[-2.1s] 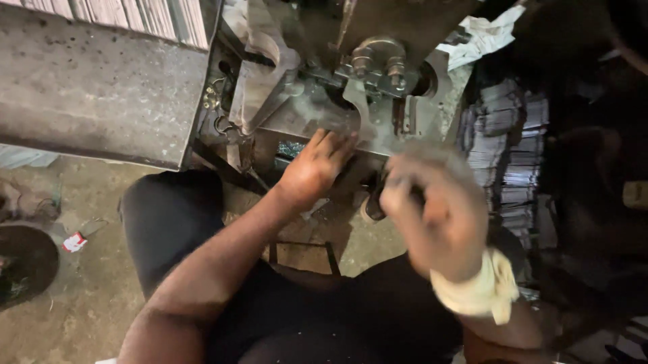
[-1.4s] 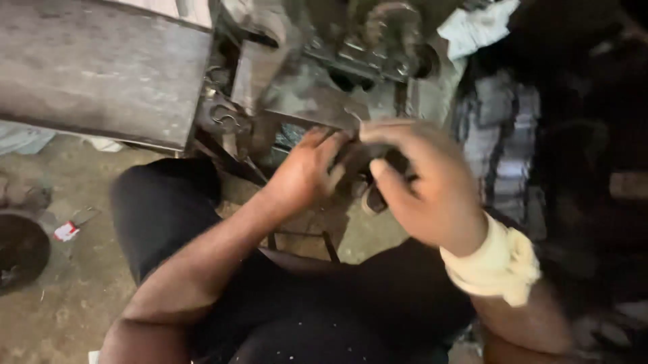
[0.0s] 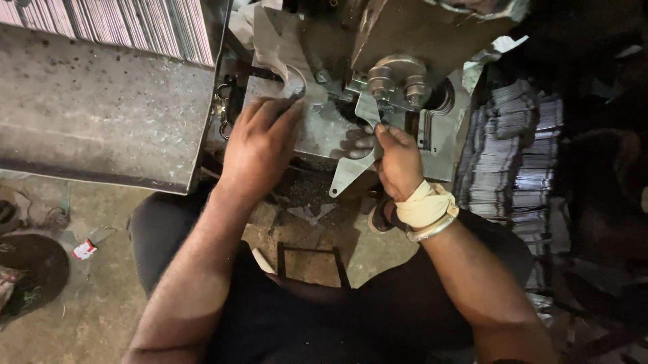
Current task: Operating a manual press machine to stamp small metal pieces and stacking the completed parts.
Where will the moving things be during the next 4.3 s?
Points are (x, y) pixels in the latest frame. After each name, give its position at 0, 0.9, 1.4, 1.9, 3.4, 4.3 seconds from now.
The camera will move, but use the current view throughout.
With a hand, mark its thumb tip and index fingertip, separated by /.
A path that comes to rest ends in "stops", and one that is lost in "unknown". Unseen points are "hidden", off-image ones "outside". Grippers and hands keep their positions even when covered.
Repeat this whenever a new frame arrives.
curved flat metal plate: (376, 145) (471, 126) (450, 116) (450, 116) hidden hidden
curved flat metal plate: (307, 89) (381, 146) (380, 144) (366, 149) (448, 146) (451, 110)
curved flat metal plate: hidden (296, 75) (296, 75) (296, 75) (375, 137) (373, 142)
left hand: (295, 126)/(300, 104) (349, 188)/(366, 160) (352, 183)/(366, 161) (353, 192)/(360, 167) (349, 174)/(361, 148) (353, 180)/(364, 153)
right hand: (380, 128)/(368, 133) (483, 115)/(482, 115) (472, 108)/(476, 104) (371, 177)/(364, 157) (454, 139)/(453, 142) (388, 164)/(380, 137)

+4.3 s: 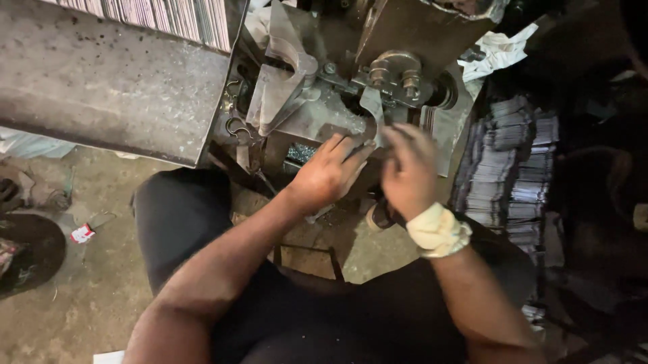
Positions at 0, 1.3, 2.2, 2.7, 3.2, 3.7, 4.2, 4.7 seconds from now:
curved flat metal plate: (379, 136) (378, 137) (483, 128) (459, 107) (456, 106) (456, 106) (456, 106) hidden
curved flat metal plate: (306, 66) (305, 69) (378, 134) (380, 130) (376, 133) (377, 142) (377, 134) (412, 157)
curved flat metal plate: hidden hidden (304, 64) (304, 64) (304, 64) (304, 64) (303, 61) (377, 137)
left hand: (358, 171)/(370, 145) (295, 102)/(290, 75) (347, 174)/(364, 150) (349, 171)/(364, 147) (359, 163)/(365, 144) (290, 105)/(280, 73) (288, 100)/(285, 70) (350, 168)/(362, 144)
right hand: (393, 157)/(387, 129) (382, 117)/(374, 122) (493, 121)/(486, 124) (466, 81)/(472, 78) (373, 159)/(370, 128) (382, 129)/(376, 136) (381, 116)/(371, 124) (422, 153)/(419, 152)

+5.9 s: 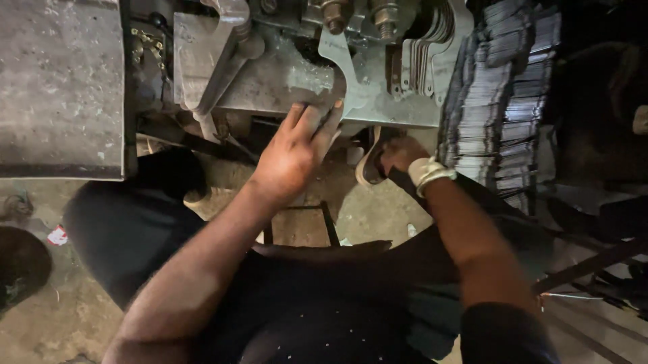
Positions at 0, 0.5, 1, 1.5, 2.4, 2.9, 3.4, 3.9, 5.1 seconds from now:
curved flat metal plate: (354, 93) (343, 103) (309, 171) (347, 97) (345, 102) (471, 83) (454, 41) stops
curved flat metal plate: (233, 12) (233, 12) (233, 12) (233, 12) (322, 107) (357, 94) (355, 95) (349, 97) (283, 103)
left hand: (330, 141)/(339, 103) (331, 150)/(337, 118) (318, 173)/(314, 123) (233, 72)/(215, 41) (291, 152)/(303, 122) (328, 144)/(343, 114) (329, 145)/(339, 111) (329, 145)/(336, 111) (292, 85)/(289, 55)
right hand: (385, 145)/(389, 144) (366, 183)/(369, 182) (346, 168)/(339, 153) (355, 79)/(346, 91) (352, 76)/(345, 88) (474, 75)/(475, 72) (500, 15)/outside (488, 50)/(489, 25) (285, 75)/(281, 83)

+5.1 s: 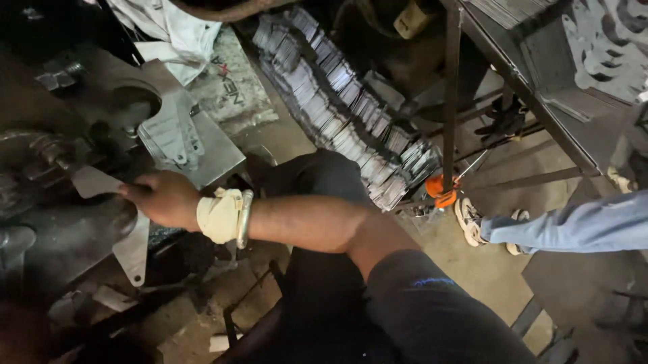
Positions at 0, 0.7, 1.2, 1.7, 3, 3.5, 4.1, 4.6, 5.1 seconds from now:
curved flat metal plate: (134, 212) (200, 190) (224, 83) (190, 99) (190, 99) (190, 99) hidden hidden hidden
curved flat metal plate: hidden (156, 189) (160, 180) (167, 174) (175, 172) (177, 173) (228, 80) (189, 94) (189, 94)
curved flat metal plate: hidden (28, 182) (28, 182) (28, 182) (28, 182) (117, 204) (168, 169) (167, 168) (162, 224)
left hand: (119, 199)/(96, 179) (160, 234)/(149, 205) (177, 236)/(167, 204) (180, 228)/(173, 200) (48, 226)/(4, 210) (108, 254)/(95, 227) (181, 216)/(169, 194) (182, 221)/(175, 196) (164, 239)/(145, 222)
right hand: (121, 189)/(128, 194) (208, 175)/(213, 173) (241, 64)/(240, 66) (210, 62)/(210, 54) (165, 154)/(165, 166) (172, 150)/(167, 154) (235, 66)/(234, 65) (205, 82)/(205, 74) (186, 210)/(154, 206)

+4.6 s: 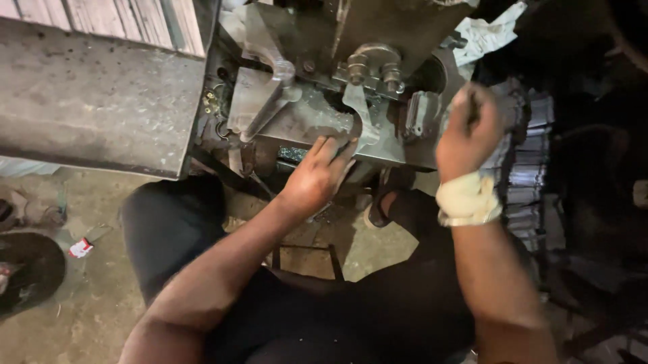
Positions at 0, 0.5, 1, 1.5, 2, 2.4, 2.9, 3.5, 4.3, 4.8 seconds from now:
curved flat metal plate: (367, 131) (346, 169) (360, 135) (365, 134) (456, 140) (449, 98) (447, 95) (447, 95) (447, 95) hidden
curved flat metal plate: (282, 71) (282, 71) (282, 71) (312, 97) (368, 131) (365, 130) (368, 130) (366, 141) (356, 134) (470, 100)
curved flat metal plate: hidden hidden hidden hidden (285, 73) (285, 73) (285, 73) (285, 73) (333, 126) (365, 132)
left hand: (341, 174)/(353, 154) (339, 181)/(343, 159) (272, 111)/(262, 82) (293, 135)/(298, 107) (348, 164)/(351, 142) (335, 175)/(348, 153) (346, 172)/(355, 144) (269, 112)/(258, 80) (308, 159)/(315, 135) (339, 172)/(351, 148)
right hand: (458, 95)/(461, 90) (363, 171)/(353, 153) (365, 116)/(359, 122) (369, 117)/(360, 121) (465, 129)/(461, 126) (454, 68)/(460, 63) (377, 154)/(371, 130) (367, 128)/(360, 134) (363, 119)/(359, 121) (479, 89)/(478, 86)

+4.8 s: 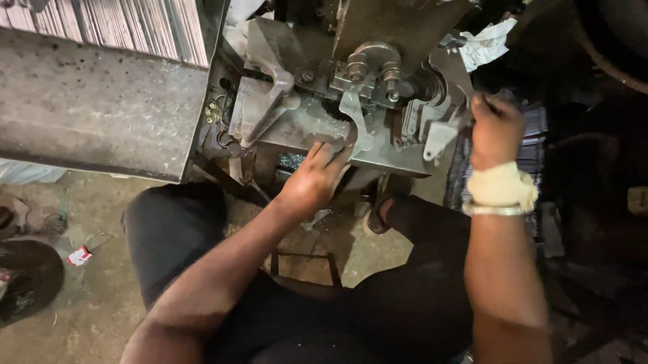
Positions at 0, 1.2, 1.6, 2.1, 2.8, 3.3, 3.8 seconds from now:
curved flat metal plate: (466, 107) (438, 101) (438, 101) (438, 101) hidden hidden hidden
curved flat metal plate: (362, 139) (360, 136) (345, 155) (359, 140) (418, 153) (442, 104) (444, 101)
curved flat metal plate: (282, 80) (282, 80) (282, 80) (279, 82) (360, 137) stops
left hand: (337, 178)/(350, 155) (338, 178)/(348, 157) (308, 148)/(294, 104) (271, 114)/(263, 88) (339, 170)/(346, 145) (342, 174)/(349, 152) (342, 174)/(350, 148)
right hand: (474, 97)/(473, 94) (368, 169)/(366, 142) (351, 173)/(349, 170) (362, 123)/(352, 128) (427, 152)/(425, 147) (449, 75)/(455, 72) (368, 155)/(365, 130)

